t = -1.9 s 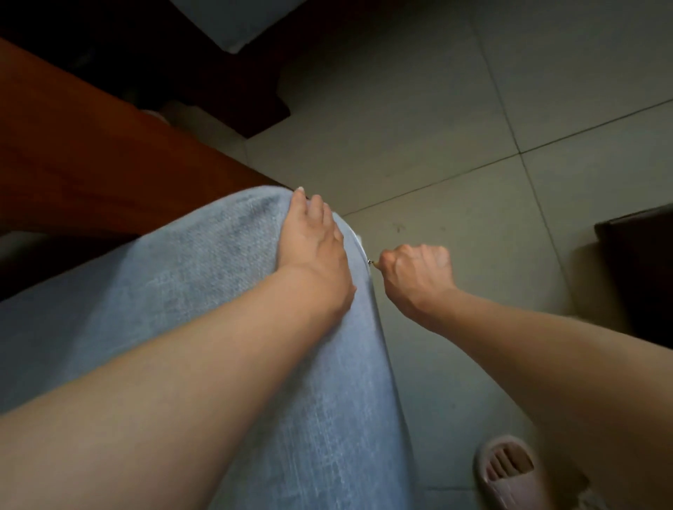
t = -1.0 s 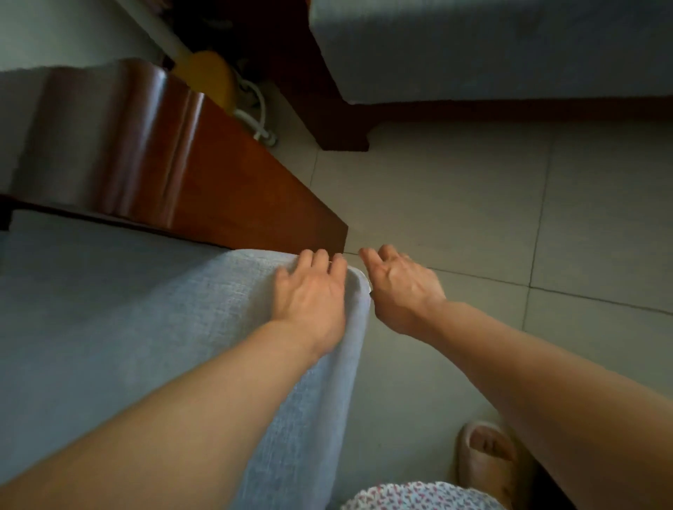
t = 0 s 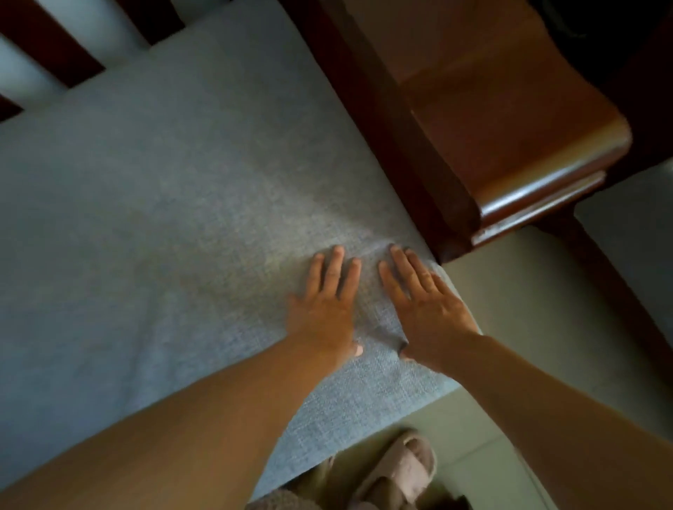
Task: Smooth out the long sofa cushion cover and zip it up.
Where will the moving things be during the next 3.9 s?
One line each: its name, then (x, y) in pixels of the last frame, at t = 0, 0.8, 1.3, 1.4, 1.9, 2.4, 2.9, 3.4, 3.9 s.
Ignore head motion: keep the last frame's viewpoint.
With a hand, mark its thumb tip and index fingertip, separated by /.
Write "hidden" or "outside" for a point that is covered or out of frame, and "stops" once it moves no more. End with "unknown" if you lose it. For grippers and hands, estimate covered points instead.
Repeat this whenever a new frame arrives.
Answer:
long grey sofa cushion with zippered cover: (147, 242) (166, 313) (215, 428) (226, 436) (352, 439) (381, 463) (349, 444) (373, 456) (371, 475)
left hand: (362, 341)/(353, 251) (378, 361)/(349, 308) (424, 412)/(405, 356) (426, 407)/(407, 360) (444, 371)/(432, 369) (442, 377)/(447, 384) (435, 348)/(435, 347) (435, 387)/(434, 385) (452, 383)/(447, 382)
right hand: (392, 349)/(386, 254) (390, 352)/(367, 265) (448, 381)/(426, 340) (459, 371)/(436, 345) (452, 360)/(449, 336) (453, 360)/(452, 329) (449, 348)/(462, 344) (461, 378)/(466, 378) (456, 384)/(460, 387)

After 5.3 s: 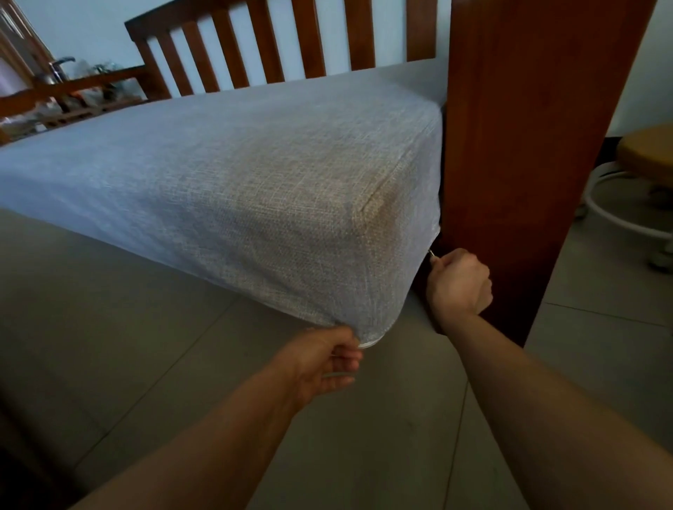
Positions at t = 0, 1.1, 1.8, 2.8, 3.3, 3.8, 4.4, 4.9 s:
long grey sofa cushion with zippered cover: (231, 168) (180, 176) (115, 150) (179, 39) (167, 65) (152, 100) (171, 108) (148, 120)
left hand: (358, 342)/(359, 345) (314, 309)/(326, 313) (272, 235)/(234, 217) (296, 149)/(281, 127) (280, 138)/(271, 118) (145, 152)/(119, 146) (154, 146)/(141, 137) (147, 144)/(143, 133)
right hand: (439, 255)/(443, 263) (362, 343)/(399, 268) (340, 284)/(387, 193) (294, 210)/(341, 119) (306, 128)/(331, 88) (140, 168)/(164, 163) (165, 145)/(196, 120) (151, 144)/(187, 113)

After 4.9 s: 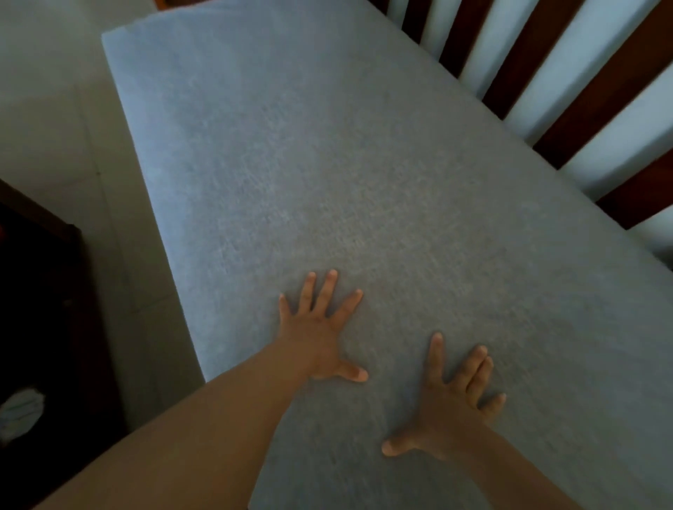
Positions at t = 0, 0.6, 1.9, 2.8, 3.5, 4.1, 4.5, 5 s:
long grey sofa cushion with zippered cover: (379, 284) (313, 191) (316, 174) (365, 182) (413, 176) (437, 263) stops
left hand: (363, 377)/(358, 289) (260, 244)/(262, 189) (192, 240)/(268, 208) (225, 232)/(295, 219) (262, 236)/(332, 207) (422, 372)/(484, 390) (418, 266)/(467, 251) (333, 132)/(361, 109)
right hand: (375, 437)/(447, 330) (281, 261)/(308, 207) (231, 255)/(289, 215) (273, 298)/(312, 237) (295, 262)/(352, 214) (482, 440)/outside (449, 320)/(515, 334) (361, 156)/(402, 151)

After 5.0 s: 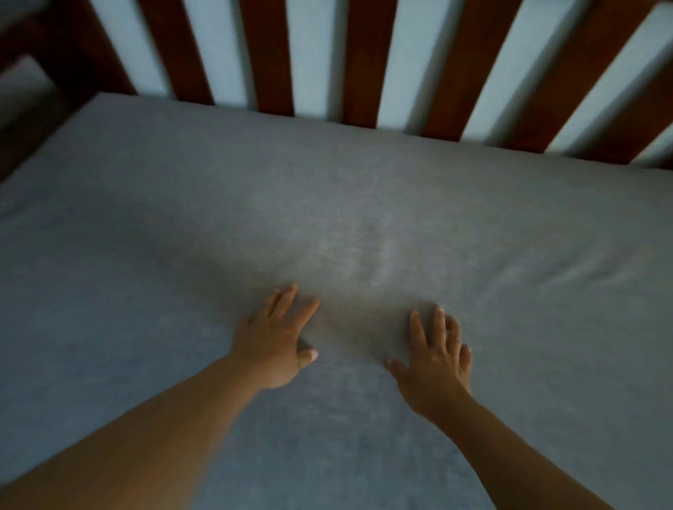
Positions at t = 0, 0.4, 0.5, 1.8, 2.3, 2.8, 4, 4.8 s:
left hand: (318, 346)/(317, 291) (89, 334)/(82, 286) (79, 320)/(66, 275) outside/(3, 275) outside (47, 465)/(86, 420) (530, 443)/(515, 385) outside
right hand: (386, 349)/(413, 303) (146, 345)/(155, 302) (171, 305)/(191, 260) (12, 312)/(14, 273) (15, 312)/(45, 270) (123, 485)/(112, 436) (637, 435)/(666, 401) outside

